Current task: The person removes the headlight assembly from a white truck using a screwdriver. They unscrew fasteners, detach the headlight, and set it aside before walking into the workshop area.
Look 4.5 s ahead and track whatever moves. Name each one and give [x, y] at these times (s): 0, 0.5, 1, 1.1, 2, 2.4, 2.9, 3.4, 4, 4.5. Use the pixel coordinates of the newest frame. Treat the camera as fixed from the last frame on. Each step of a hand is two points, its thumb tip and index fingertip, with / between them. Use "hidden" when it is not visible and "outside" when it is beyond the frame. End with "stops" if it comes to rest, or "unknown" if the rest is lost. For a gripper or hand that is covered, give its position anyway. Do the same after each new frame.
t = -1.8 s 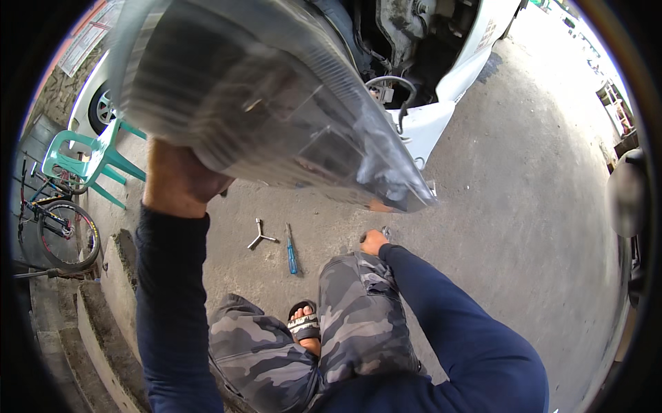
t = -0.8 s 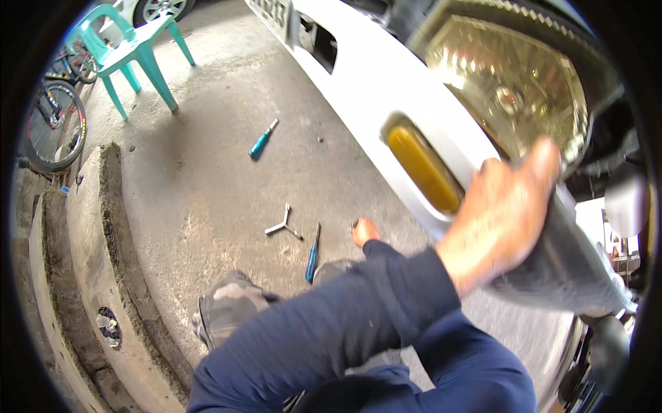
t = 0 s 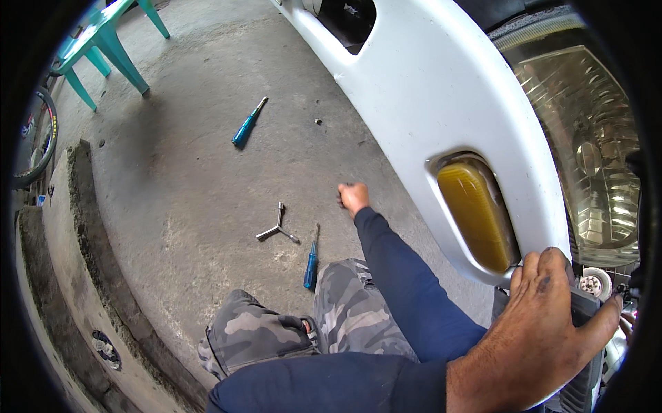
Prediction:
clear corner light assembly: [574, 356] [569, 354] [588, 374] [587, 357] [570, 328] [576, 338] [579, 344] [579, 338] [577, 331] [566, 294]
left hand: [614, 334]/[580, 268] [604, 327]/[573, 266] [597, 291]/[579, 278] [600, 271]/[590, 274] [624, 266]/[605, 265] [623, 268]/[600, 260] [617, 298]/[591, 278] [612, 310]/[595, 281] [603, 337]/[594, 317] [540, 294]/[539, 298]
right hand: [340, 187]/[340, 192] [332, 177]/[335, 181] [408, 289]/[410, 280] [427, 308]/[429, 299] [560, 321]/[546, 313] [569, 325]/[557, 319] [571, 333]/[559, 325] [576, 325]/[566, 315] [587, 296]/[581, 287] [597, 280]/[588, 265]

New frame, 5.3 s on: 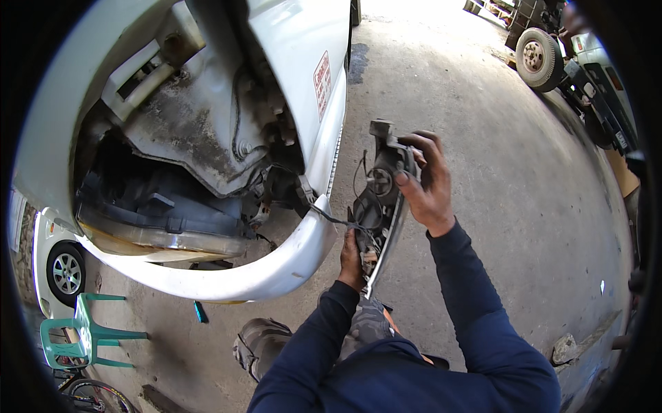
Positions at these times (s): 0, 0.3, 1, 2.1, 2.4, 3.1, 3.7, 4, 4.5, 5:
clear corner light assembly: [381, 206] [407, 214] [400, 224] [339, 253] [311, 301] stops
left hand: [350, 229]/[367, 231] [365, 234]/[378, 231] [372, 231]/[377, 231] [314, 290]/[310, 278] [274, 313]/[281, 307] [104, 276]/[89, 265] [98, 268]/[102, 252] [94, 271]/[97, 254] [94, 265]/[93, 248] [101, 288]/[88, 262]
right hand: [396, 176]/[402, 141] [435, 192]/[442, 145] [416, 217]/[433, 187] [370, 201]/[373, 192] [382, 238]/[382, 230] [276, 285]/[270, 271] [191, 299]/[194, 247] [180, 294]/[183, 242] [184, 287]/[195, 255] [173, 299]/[178, 270]

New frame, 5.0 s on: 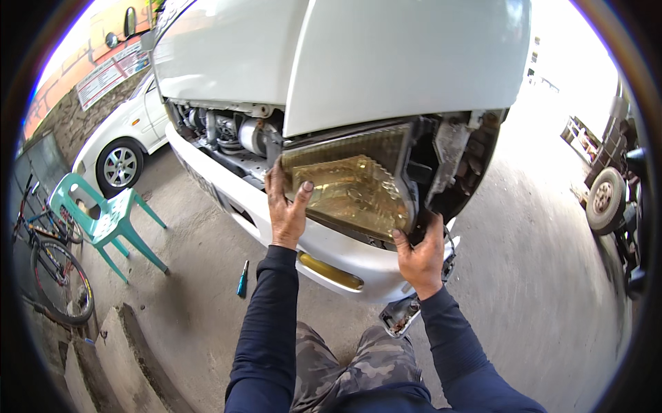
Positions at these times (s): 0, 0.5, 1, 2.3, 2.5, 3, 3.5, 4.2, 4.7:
yellowed headlight assembly: [350, 184] [350, 191] [347, 191] [345, 194] [344, 193] [343, 190] [342, 186] [344, 188] [323, 183]
left hand: [314, 183]/[283, 159] [304, 193]/[273, 161] [290, 195]/[267, 169] [250, 119]/[258, 118] [247, 120]/[257, 118] [256, 162]/[259, 158] [266, 157]/[265, 154] [269, 160]/[269, 154] [274, 162]/[275, 156]
right hand: [394, 230]/[418, 213] [384, 235]/[408, 219] [383, 237]/[407, 219] [379, 238]/[403, 219] [379, 239]/[403, 220] [381, 237]/[405, 221] [398, 228]/[419, 210] [407, 229]/[423, 210] [449, 292]/[460, 277]

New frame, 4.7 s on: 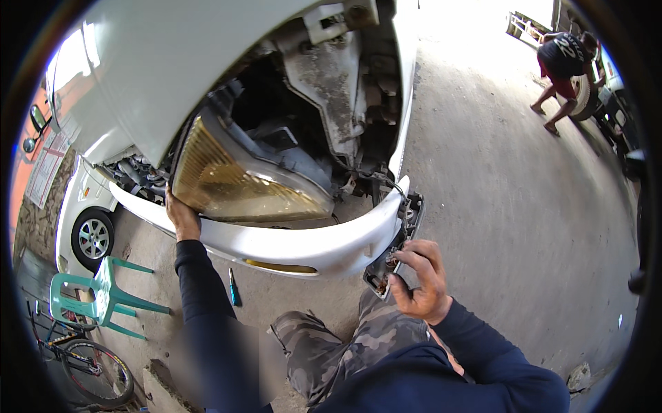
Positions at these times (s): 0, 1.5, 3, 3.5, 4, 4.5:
yellowed headlight assembly: [243, 176] [204, 205] hidden hidden hidden [227, 184]
left hand: [174, 189]/[175, 180] [187, 200]/[181, 194] unknown
right hand: [394, 273]/[400, 253] [433, 290]/[436, 288] [388, 282]/[396, 281] [397, 272]/[401, 269] [423, 271]/[420, 273] [419, 280]/[420, 283]

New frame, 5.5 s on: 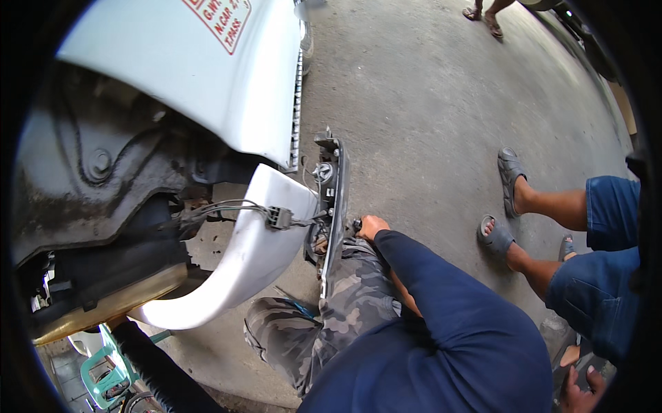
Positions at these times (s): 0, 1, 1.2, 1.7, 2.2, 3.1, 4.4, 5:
yellowed headlight assembly: [109, 289] [81, 310] [75, 334] [83, 312] [92, 297] [92, 316] hidden hidden
black ratchet wrench: [357, 224] [469, 303] hidden hidden hidden [433, 346] hidden hidden
left hand: [80, 292]/[85, 278] [65, 291]/[63, 274] [63, 304]/[58, 286] [73, 286]/[58, 279] [73, 288]/[69, 272] [98, 362]/[95, 352] unknown
right hand: [358, 236]/[365, 225] [466, 313]/[470, 314] [487, 343]/[489, 342] [486, 371]/[489, 366] [475, 368]/[479, 360] [438, 361]/[450, 348] unknown

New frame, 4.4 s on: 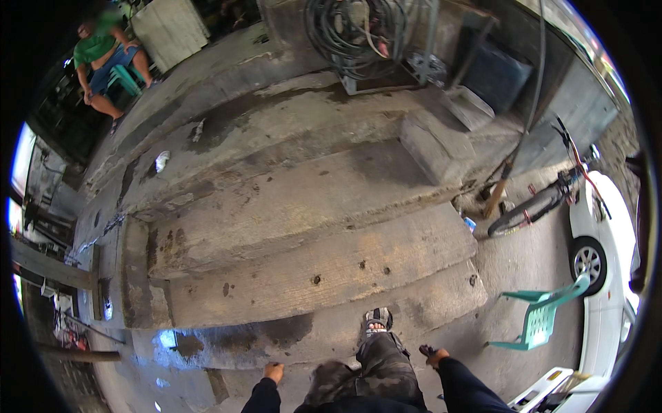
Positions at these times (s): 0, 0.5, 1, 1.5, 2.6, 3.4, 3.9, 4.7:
black ratchet wrench: [428, 352] [392, 221] [368, 159] [245, 31] outside outside outside outside
left hand: [285, 362]/[284, 363] [250, 329]/[253, 332] [174, 190]/[178, 199] [125, 160]/[131, 164] [146, 28]/[146, 31] outside outside outside
right hand: [426, 363]/[433, 362] [396, 231]/[404, 231] [368, 166]/[380, 171] [245, 27]/[253, 31] outside outside outside outside

